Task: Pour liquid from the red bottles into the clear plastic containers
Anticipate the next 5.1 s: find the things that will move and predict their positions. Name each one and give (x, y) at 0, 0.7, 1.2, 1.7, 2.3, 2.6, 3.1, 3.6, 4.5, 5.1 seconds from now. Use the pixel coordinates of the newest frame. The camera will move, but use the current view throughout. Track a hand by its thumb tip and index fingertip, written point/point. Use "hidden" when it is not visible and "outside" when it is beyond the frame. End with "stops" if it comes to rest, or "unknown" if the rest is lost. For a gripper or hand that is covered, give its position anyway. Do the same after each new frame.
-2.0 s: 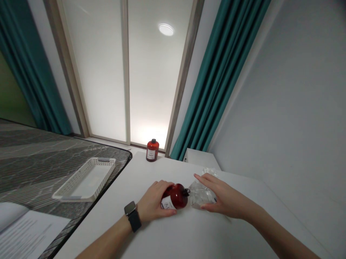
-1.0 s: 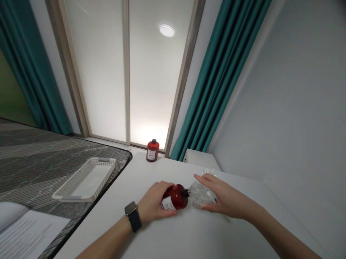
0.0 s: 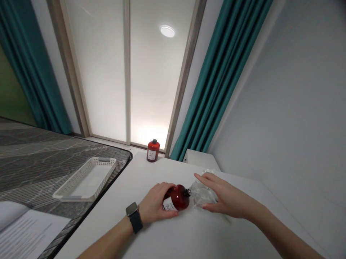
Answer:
right hand: (203, 207)/(193, 175) (204, 207)/(193, 175) (204, 207)/(192, 175) (204, 207)/(193, 175) (207, 209)/(198, 184) stops

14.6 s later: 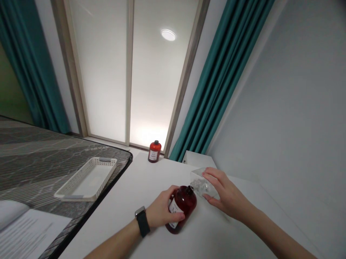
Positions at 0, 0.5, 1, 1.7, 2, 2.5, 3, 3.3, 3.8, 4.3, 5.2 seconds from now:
clear square plastic container: (204, 183) (202, 178) (201, 178) (201, 178) (201, 177) (200, 177) (200, 179) (200, 178) (197, 177) (197, 180) (202, 185)
left hand: (185, 218)/(185, 193) (186, 219)/(186, 194) (185, 221)/(187, 194) (186, 223)/(187, 196) (186, 223)/(187, 196) (187, 223)/(188, 196) (187, 224)/(188, 197) (187, 225)/(188, 196) (186, 225)/(188, 195) (186, 226)/(189, 196) (184, 220)/(184, 193)
right hand: (206, 191)/(201, 175) (207, 186)/(200, 178) (210, 183)/(202, 182) (210, 182)/(203, 185) (210, 182)/(203, 187) (210, 182)/(203, 189) (210, 181)/(202, 190) (211, 179)/(201, 190) (210, 178)/(200, 191) (208, 184)/(202, 197) (199, 193)/(209, 179)

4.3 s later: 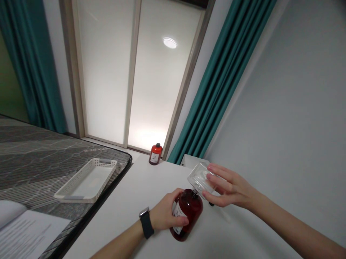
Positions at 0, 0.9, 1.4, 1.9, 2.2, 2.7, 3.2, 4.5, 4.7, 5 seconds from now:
red bottle with white label: (187, 212) (185, 205) (179, 200) (181, 203) (182, 204) (183, 204) (184, 207) stops
clear square plastic container: (202, 180) (202, 187) (192, 196) stops
small black bottle cap: (211, 204) (211, 204) (211, 204) (211, 204) (211, 198) (202, 185) (190, 194) (187, 196) (191, 194) (192, 193)
left hand: (190, 223)/(191, 197) (186, 220)/(186, 194) (180, 210)/(179, 188) (184, 213)/(181, 191) (184, 215)/(182, 193) (186, 219)/(183, 194) (189, 224)/(185, 196) (188, 189)/(187, 184) (193, 200)/(189, 192) (194, 198)/(189, 190)
right hand: (210, 185)/(204, 196) (200, 194)/(209, 180) (192, 204)/(196, 189) (210, 203)/(210, 191) (209, 199)/(207, 197) (203, 187)/(205, 187) (191, 199)/(191, 196) (184, 214)/(193, 186) stops

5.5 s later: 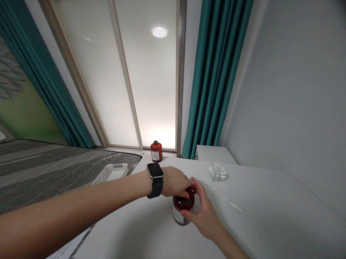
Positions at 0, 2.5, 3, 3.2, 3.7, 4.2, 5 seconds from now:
red bottle with white label: (183, 206) (144, 153) stops
clear square plastic container: (197, 189) (197, 189) (197, 189) (197, 189) (197, 189) (197, 189) (190, 191)
left hand: (188, 197)/(186, 191) (147, 161)/(145, 153) (148, 162)/(145, 154) (148, 162)/(145, 153) (146, 164)/(141, 153) (183, 190)/(183, 173) (186, 198)/(186, 179)

